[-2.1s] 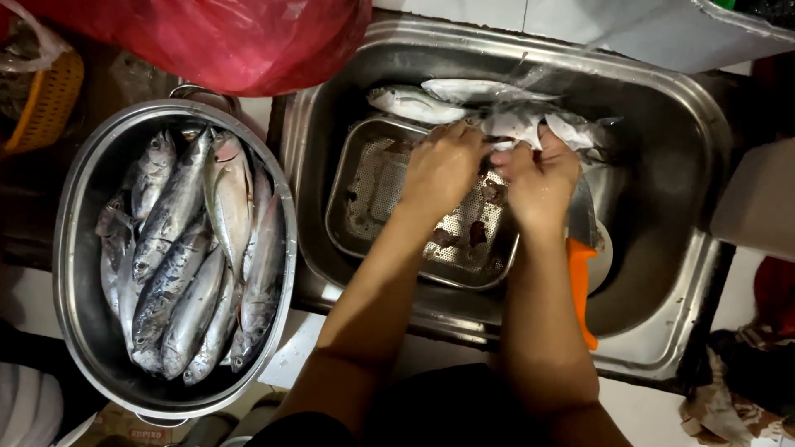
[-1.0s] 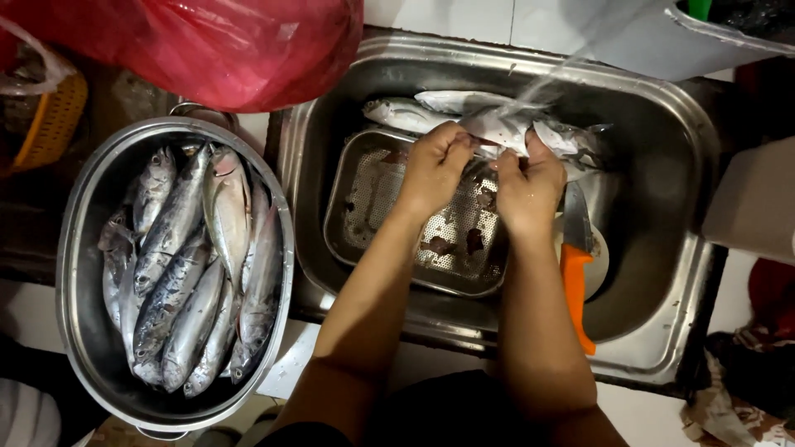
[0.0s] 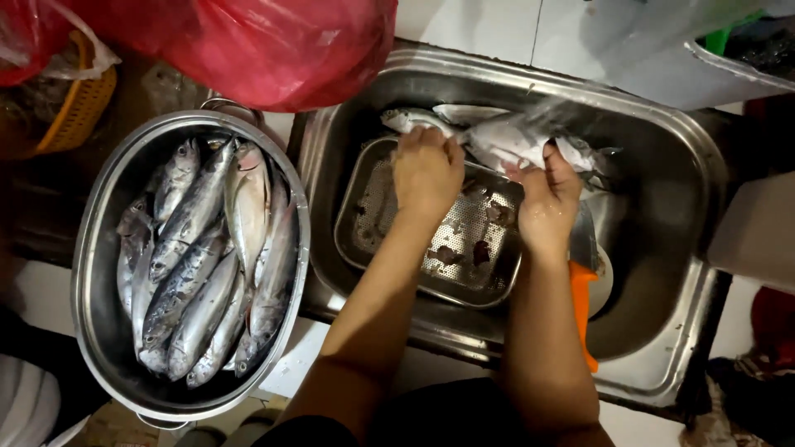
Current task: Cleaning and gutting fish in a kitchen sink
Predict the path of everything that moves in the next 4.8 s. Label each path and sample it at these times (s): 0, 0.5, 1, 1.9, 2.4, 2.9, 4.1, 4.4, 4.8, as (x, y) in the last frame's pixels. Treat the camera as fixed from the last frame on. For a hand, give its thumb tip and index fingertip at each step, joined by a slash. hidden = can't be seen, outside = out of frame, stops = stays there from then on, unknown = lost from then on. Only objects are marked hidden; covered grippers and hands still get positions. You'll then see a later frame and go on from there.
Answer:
silver fish with pale belly: (522, 142) (521, 141) (508, 131) (502, 129) (511, 142) (467, 138) (216, 214) stops
silver fish with pale belly: (477, 114) (477, 114) (477, 114) (477, 114) (477, 114) (477, 114) (477, 114) (498, 122) (492, 133)
left hand: (457, 133)/(445, 145) (508, 160)/(500, 135) (497, 135)/(492, 118) (489, 131)/(486, 122) (505, 129)/(503, 129) (460, 165)/(462, 127) (456, 129)/(450, 97) (470, 128)/(468, 110) (468, 138)/(465, 135)
right hand: (528, 166)/(525, 152) (521, 157)/(534, 141) (531, 153)/(558, 120) (514, 146)/(506, 151) (520, 160)/(526, 139) (529, 153)/(548, 121) (520, 157)/(535, 126) stops

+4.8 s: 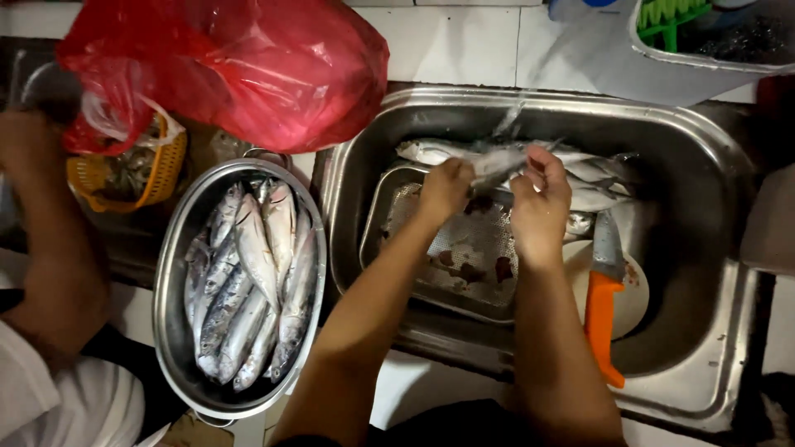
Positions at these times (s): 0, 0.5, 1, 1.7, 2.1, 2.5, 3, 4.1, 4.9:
silver fish with pale belly: (493, 164) (488, 159) (448, 154) (461, 172) (454, 169) (454, 169) (458, 173) (510, 160) (506, 163)
left hand: (476, 170)/(475, 167) (489, 197)/(479, 179) (470, 165)/(456, 149) (493, 172)/(477, 152) (443, 154)/(465, 151) (453, 167)/(473, 170) (452, 160)/(465, 165) (502, 185)/(494, 161) (488, 185)/(493, 169)
right hand: (517, 180)/(533, 151) (493, 181)/(515, 140) (481, 203)/(489, 161) (534, 184)/(518, 180) (492, 196)/(496, 171) (475, 199)/(484, 186) (475, 207)/(473, 199) (527, 179)/(520, 193) (518, 179)/(516, 195)

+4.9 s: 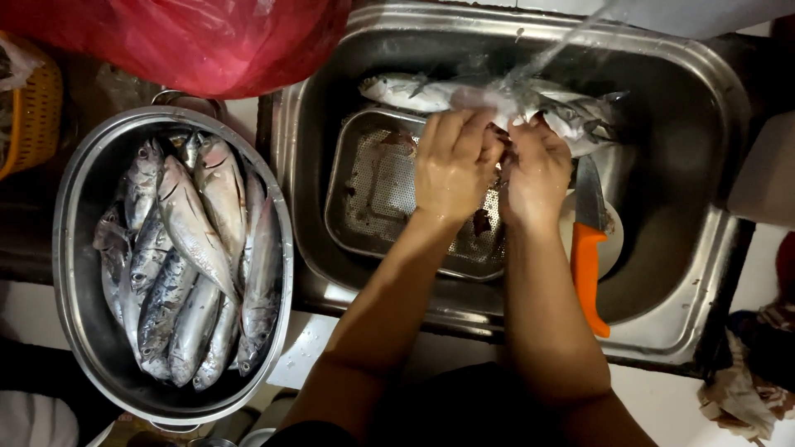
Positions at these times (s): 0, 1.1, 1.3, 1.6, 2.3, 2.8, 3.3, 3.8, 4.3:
silver fish with pale belly: (503, 102) (510, 99) (502, 100) (499, 99) (527, 84) (525, 85) (499, 97) (494, 109) (328, 119)
left hand: (483, 130)/(491, 110) (479, 123)/(476, 116) (485, 112)/(475, 112) (480, 112)/(477, 117) (485, 105)/(490, 104) (470, 101)/(467, 104) (478, 121)/(459, 113) (481, 139)/(465, 94) (324, 159)/(304, 116)
right hand: (513, 121)/(510, 140) (532, 115)/(529, 125) (513, 116)/(507, 125) (515, 118)/(508, 122) (546, 110)/(546, 105) (536, 110)/(541, 104) (512, 112)/(501, 111) (506, 118)/(506, 107) (517, 107)/(524, 96)

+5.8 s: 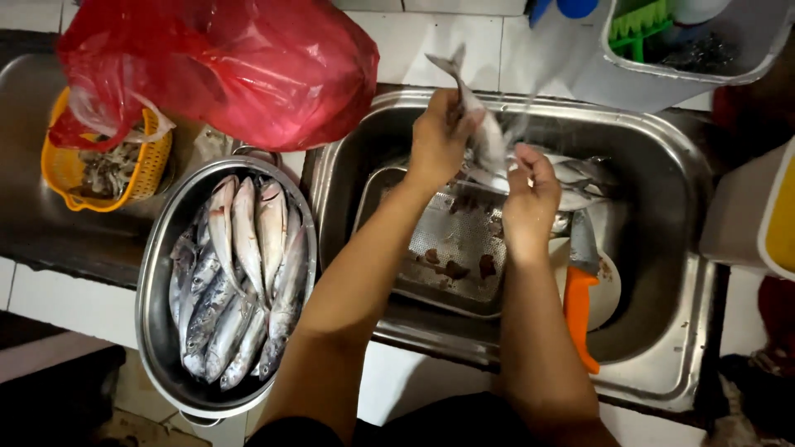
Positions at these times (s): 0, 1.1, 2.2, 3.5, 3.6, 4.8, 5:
silver fish with greenish back: (484, 130) (449, 136) (456, 151) (473, 158) (473, 159) (516, 157) (517, 151)
left hand: (479, 111)/(465, 105) (452, 146)/(455, 145) (447, 139)/(468, 126) (458, 146)/(490, 160) (460, 147)/(489, 160) (500, 155)/(508, 162) (503, 159)/(506, 165)
right hand: (514, 170)/(517, 148) (470, 180)/(474, 153) (488, 186)/(493, 159) (500, 184)/(505, 164) (501, 183)/(504, 164) (508, 164)/(519, 166) (515, 169)/(520, 160)

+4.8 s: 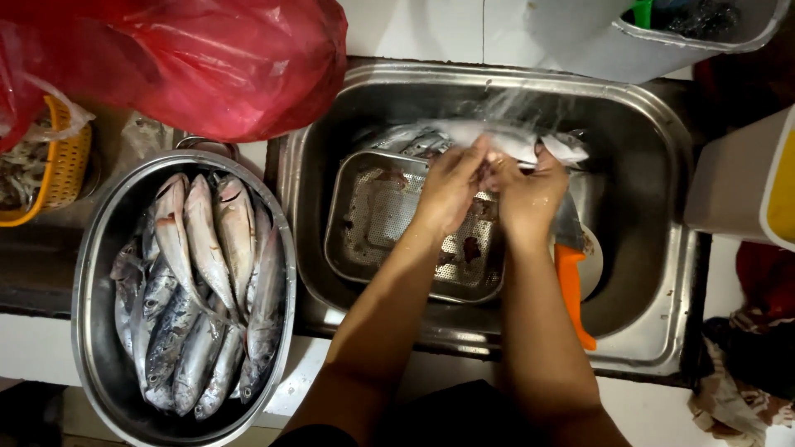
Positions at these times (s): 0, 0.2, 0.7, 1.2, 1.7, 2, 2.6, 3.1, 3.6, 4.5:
silver fish with greenish back: (503, 140) (503, 135) (504, 138) (507, 136) (491, 148) (488, 147) (417, 155) (142, 249) (122, 283) (129, 264)
left hand: (488, 140)/(493, 146) (490, 144)/(490, 149) (470, 150)/(476, 156) (465, 163)/(454, 170) (475, 147)/(465, 120) (480, 149)/(472, 134) (427, 155)/(402, 139) (145, 265)/(113, 265) (178, 223)/(181, 224) (473, 130)/(471, 128)
right hand: (495, 148)/(506, 150) (502, 153)/(505, 143) (507, 158)/(515, 140) (516, 156)/(524, 139) (498, 168)/(489, 140) (504, 159)/(505, 135) (503, 153)/(499, 127) (492, 152)/(491, 129) (491, 153)/(487, 132) (518, 149)/(522, 127)

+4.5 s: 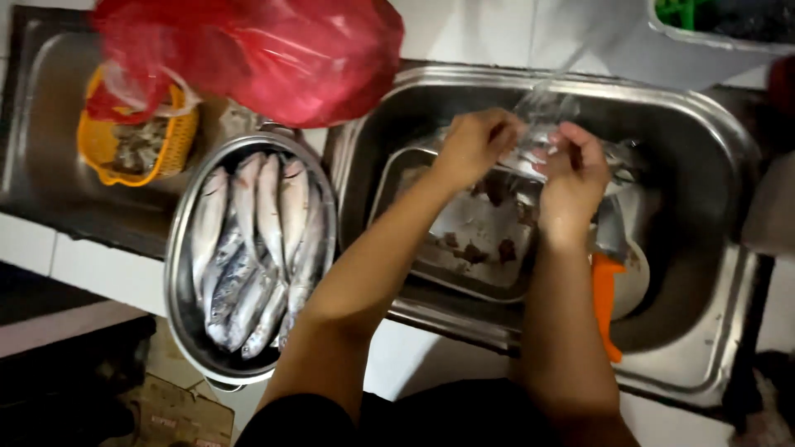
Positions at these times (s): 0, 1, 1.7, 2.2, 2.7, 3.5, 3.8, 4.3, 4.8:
silver fish with white belly: hidden (510, 129) (497, 147) (480, 140) (477, 152) (474, 186) (478, 184) (510, 144) (464, 122)
left hand: (512, 131)/(510, 129) (507, 114)/(490, 108) (480, 113)/(485, 129) (469, 131)/(474, 130) (467, 129)/(467, 134) (480, 141)/(491, 169) (468, 133)/(482, 161) (463, 135)/(469, 140) (469, 133)/(462, 112)
right hand: (556, 152)/(562, 130) (509, 170)/(547, 114) (500, 171)/(511, 135) (491, 166)/(502, 143) (502, 169)/(499, 156) (488, 182)/(478, 137) (478, 200)/(487, 162) (520, 164)/(546, 138) (480, 170)/(492, 143)

